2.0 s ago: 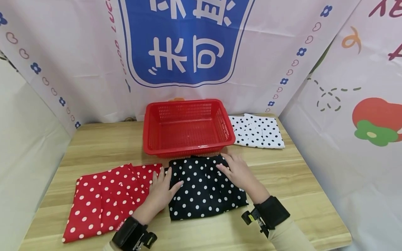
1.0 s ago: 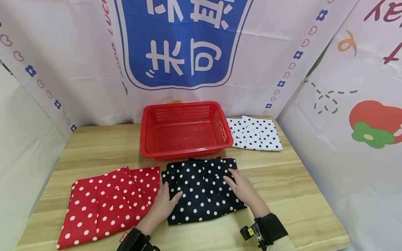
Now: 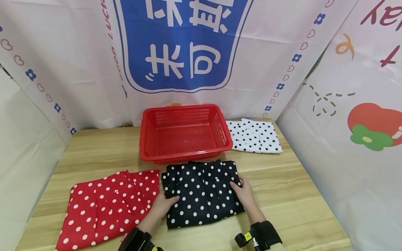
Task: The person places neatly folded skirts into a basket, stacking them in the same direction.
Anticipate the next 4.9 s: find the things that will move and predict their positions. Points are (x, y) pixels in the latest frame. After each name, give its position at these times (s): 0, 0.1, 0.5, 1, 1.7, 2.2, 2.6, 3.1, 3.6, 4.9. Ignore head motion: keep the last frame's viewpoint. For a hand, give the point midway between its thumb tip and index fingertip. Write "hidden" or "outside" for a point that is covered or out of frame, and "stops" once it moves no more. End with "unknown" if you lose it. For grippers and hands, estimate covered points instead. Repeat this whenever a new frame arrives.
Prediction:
folded black skirt with white polka dots: (202, 194) (202, 194) (203, 193) (204, 194) (206, 191) (204, 185) (201, 174) (197, 163) (194, 156) (188, 141)
left hand: (168, 192) (168, 194) (167, 192) (168, 191) (167, 186) (163, 182) (159, 171) (155, 161) (154, 155) (150, 140)
right hand: (230, 178) (230, 179) (228, 181) (233, 180) (237, 176) (235, 169) (233, 158) (229, 149) (225, 142) (214, 132)

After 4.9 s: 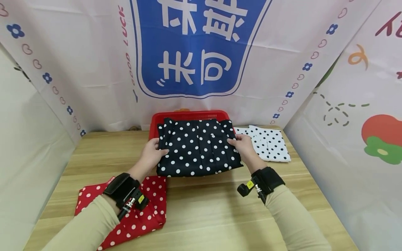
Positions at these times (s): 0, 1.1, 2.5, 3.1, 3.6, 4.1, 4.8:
folded black skirt with white polka dots: (198, 147) (196, 143) (195, 135) (194, 136) (194, 142) stops
left hand: (160, 145) (160, 140) (161, 132) (165, 134) (163, 140) (168, 144) (170, 149)
right hand: (223, 138) (221, 135) (219, 127) (214, 129) (215, 134) (216, 138) (213, 141)

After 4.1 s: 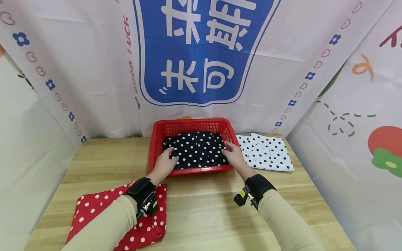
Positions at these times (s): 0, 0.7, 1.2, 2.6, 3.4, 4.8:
left hand: (169, 152) (171, 156) (173, 161) (173, 186) (172, 196) (139, 208)
right hand: (218, 145) (215, 149) (215, 153) (218, 172) (219, 183) (218, 197)

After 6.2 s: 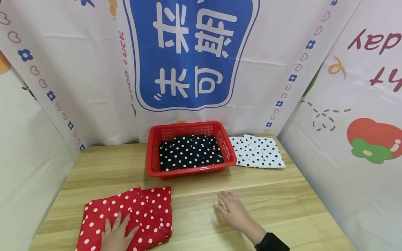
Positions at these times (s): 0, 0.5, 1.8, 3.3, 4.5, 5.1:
folded red skirt with white polka dots: (126, 220) (142, 219) (160, 216) (178, 214) (200, 213) (201, 215)
left hand: (128, 223) (142, 225) (160, 223) (177, 221) (178, 204) (163, 214)
right hand: (212, 199) (212, 199) (216, 200) (217, 202) (231, 199) (227, 201)

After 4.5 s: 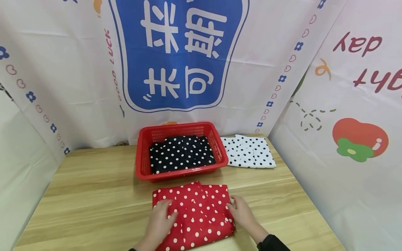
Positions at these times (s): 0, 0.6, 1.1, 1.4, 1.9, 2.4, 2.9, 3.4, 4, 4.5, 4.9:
folded red skirt with white polka dots: (192, 216) (194, 217) (195, 216) (194, 216) (193, 205) (191, 195) (190, 179) (189, 169) (184, 163) (184, 158) (184, 154)
left hand: (169, 207) (154, 218) (151, 219) (149, 220) (145, 205) (144, 195) (144, 179) (146, 169) (144, 161) (145, 156) (146, 153)
right hand: (223, 200) (220, 202) (224, 200) (223, 198) (226, 186) (226, 176) (225, 163) (218, 153) (211, 148) (209, 144) (209, 141)

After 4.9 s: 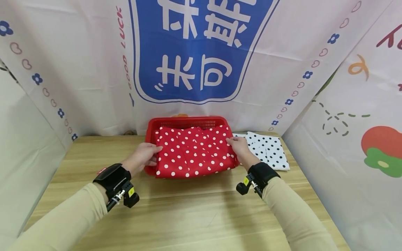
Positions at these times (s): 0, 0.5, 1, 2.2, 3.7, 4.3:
folded red skirt with white polka dots: (195, 151) (192, 144) (192, 144) (193, 149) stops
left hand: (156, 148) (156, 138) (158, 139) (162, 149) unknown
right hand: (221, 138) (218, 134) (216, 137) (217, 142) (217, 156) (220, 164)

